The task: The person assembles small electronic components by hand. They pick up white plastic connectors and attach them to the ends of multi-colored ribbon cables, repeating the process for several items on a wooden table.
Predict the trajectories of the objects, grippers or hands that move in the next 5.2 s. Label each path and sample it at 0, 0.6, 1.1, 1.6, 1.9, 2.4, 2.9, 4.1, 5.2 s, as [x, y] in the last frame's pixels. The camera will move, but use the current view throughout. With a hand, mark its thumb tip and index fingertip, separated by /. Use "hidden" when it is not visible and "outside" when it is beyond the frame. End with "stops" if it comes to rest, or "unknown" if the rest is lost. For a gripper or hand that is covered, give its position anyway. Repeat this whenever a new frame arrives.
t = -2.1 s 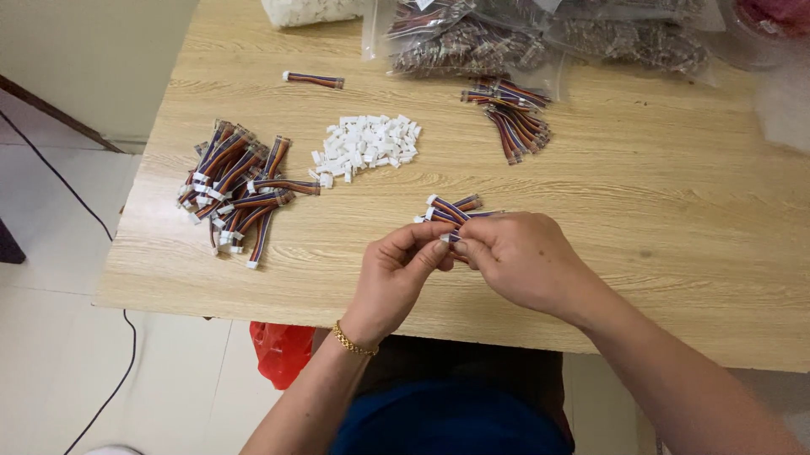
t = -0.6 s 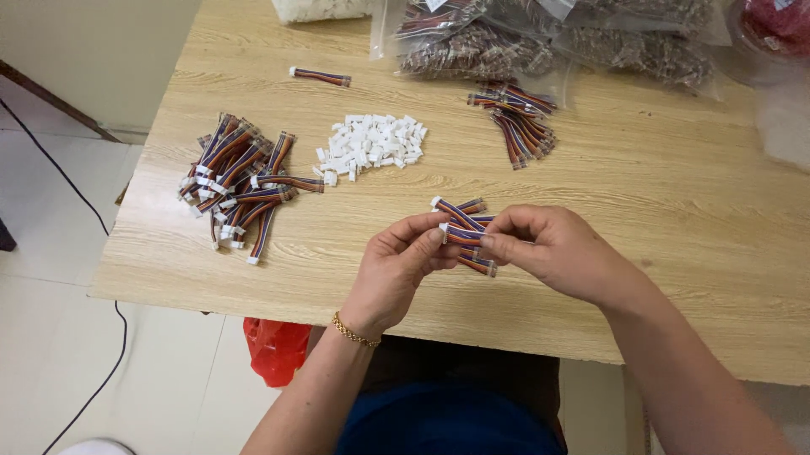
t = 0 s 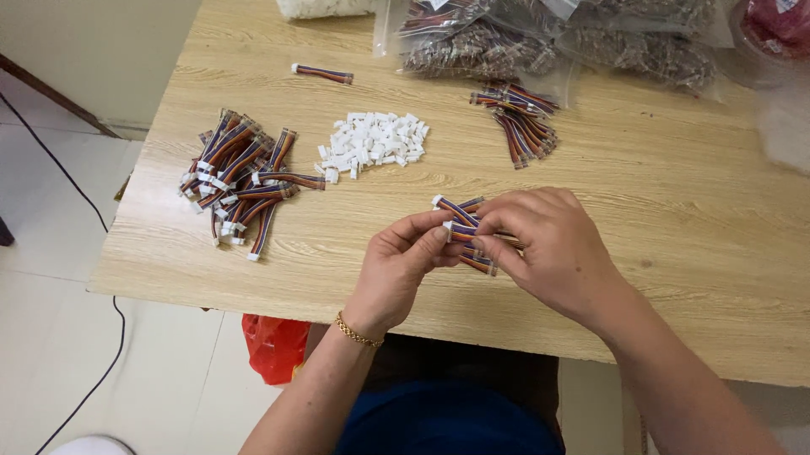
left hand: [444, 230]/[452, 214] [444, 229]/[452, 212] [436, 226]/[444, 209] [451, 231]/[456, 214] [452, 235]/[456, 217] [448, 233]/[453, 215] [445, 236]/[449, 220] [454, 244]/[457, 233] [434, 229]/[442, 224]
right hand: [474, 240]/[484, 238] [488, 227]/[479, 224] [502, 241]/[498, 230] [490, 242]/[488, 242] [484, 248]/[481, 249] [477, 247]/[475, 240] [465, 249]/[468, 245] [468, 245]/[472, 259] [499, 246]/[492, 245]

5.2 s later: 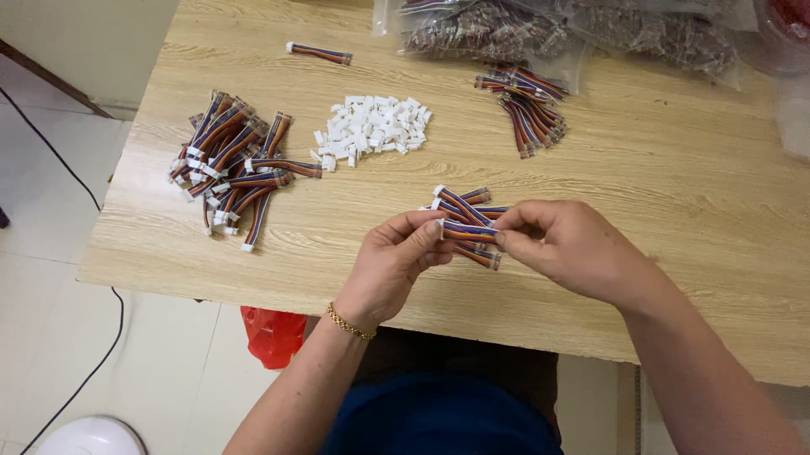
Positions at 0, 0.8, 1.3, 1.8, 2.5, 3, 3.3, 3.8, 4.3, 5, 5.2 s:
multicolored ribbon cable with white connector: [476, 233] [472, 229] [468, 225] [467, 224] [467, 223] [469, 227] [479, 229] [479, 224] [463, 214] [455, 214] [455, 214]
left hand: [436, 223]/[445, 217] [433, 220]/[442, 211] [430, 210]/[443, 204] [433, 213]/[446, 205] [440, 214]/[449, 203] [452, 218]/[462, 207] [444, 221]/[453, 214] [444, 216]/[455, 209] [432, 212]/[429, 197] [419, 205]/[420, 193] [417, 208]/[420, 197]
right hand: [504, 243]/[496, 241] [481, 231]/[468, 229] [481, 220]/[471, 222] [474, 229]/[481, 224] [479, 222]/[478, 224] [481, 231]/[476, 239] [469, 230]/[473, 233] [467, 223]/[468, 230] [478, 222]/[469, 216] [548, 90]/[553, 81] [521, 90]/[533, 76]

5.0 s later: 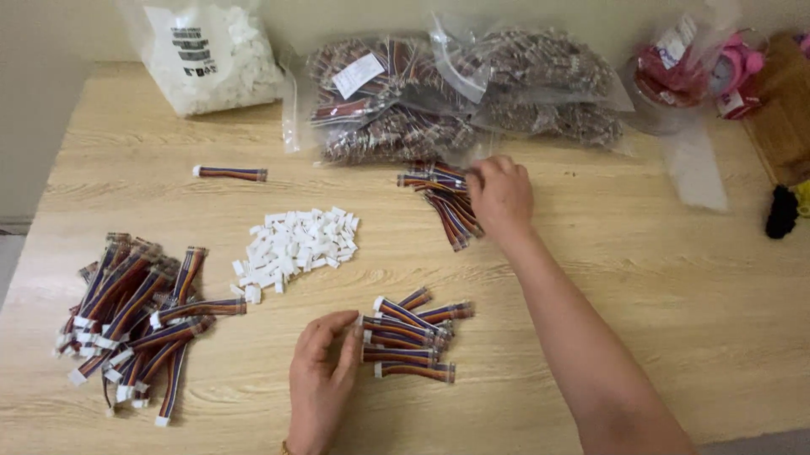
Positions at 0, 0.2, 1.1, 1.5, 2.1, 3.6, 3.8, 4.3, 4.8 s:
multicolored ribbon cable: hidden hidden hidden [422, 199] [438, 174] [439, 377] [440, 404] [425, 334] [412, 337]
left hand: [357, 331]/[356, 317] [356, 333]/[357, 319] [347, 352]/[348, 337] [346, 360]/[349, 343] [348, 321]/[338, 282] [408, 402]/[414, 408] [416, 417]/[414, 417] [437, 395]/[419, 332] [438, 379]/[438, 370]
right hand: [467, 180]/[470, 169] [442, 183]/[451, 165] [456, 214]/[457, 195] [426, 211]/[437, 192] [446, 196]/[446, 194] [473, 356]/[462, 316] [459, 409]/[450, 401] [423, 341]/[415, 350] [409, 347]/[400, 345]

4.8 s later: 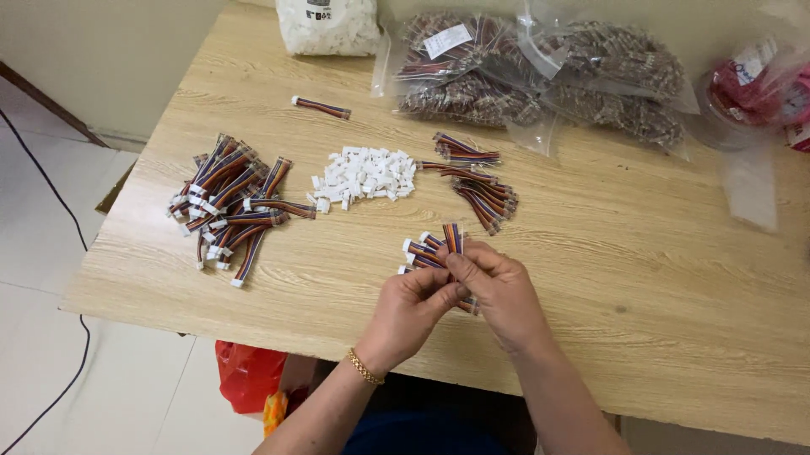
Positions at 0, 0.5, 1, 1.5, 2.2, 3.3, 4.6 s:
multicolored ribbon cable: [454, 249] [462, 280] [455, 263] [453, 262] [426, 247] [437, 243] [456, 255]
multicolored ribbon cable with white connector: [281, 205] [281, 205] [281, 205] [281, 205] [281, 205] [318, 197] [310, 221]
left hand: [469, 289]/[470, 283] [457, 303]/[460, 288] [450, 258]/[454, 252] [443, 254]/[449, 254] [399, 242]/[418, 220] [364, 215]/[360, 198] [306, 181]/[300, 189]
right hand: [452, 253]/[443, 255] [452, 251]/[446, 260] [429, 272]/[424, 276] [444, 269]/[438, 273] [426, 244]/[424, 253] [437, 242]/[433, 249] [455, 254]/[456, 275]

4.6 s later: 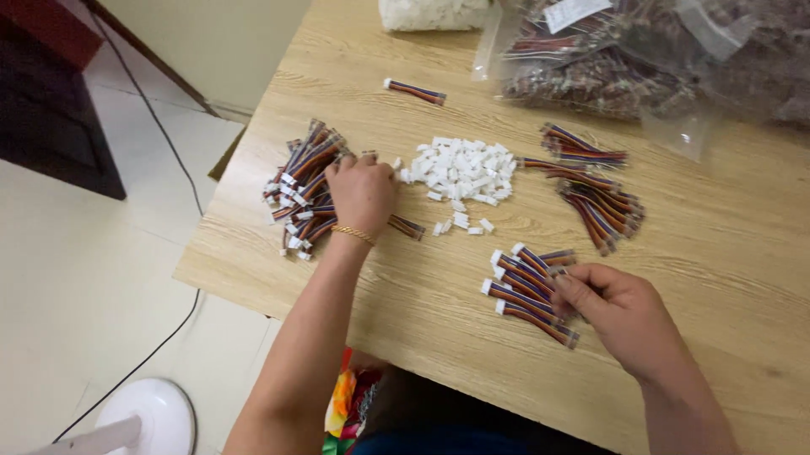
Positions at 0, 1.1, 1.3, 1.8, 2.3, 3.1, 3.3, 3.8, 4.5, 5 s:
multicolored ribbon cable: [559, 281] [557, 304] [556, 315] [554, 316] [554, 315] [551, 313] [551, 314] [553, 314] [560, 313] [559, 316]
left hand: [394, 173]/[387, 180] [526, 293]/[534, 277] [527, 294]/[539, 278] [527, 295]/[541, 278] [528, 295]/[541, 278] [525, 294]/[536, 281] stops
right hand: [559, 280]/[557, 304] [558, 310]/[554, 325] [559, 320]/[558, 337] [557, 323]/[558, 338] [559, 323]/[561, 336] stops

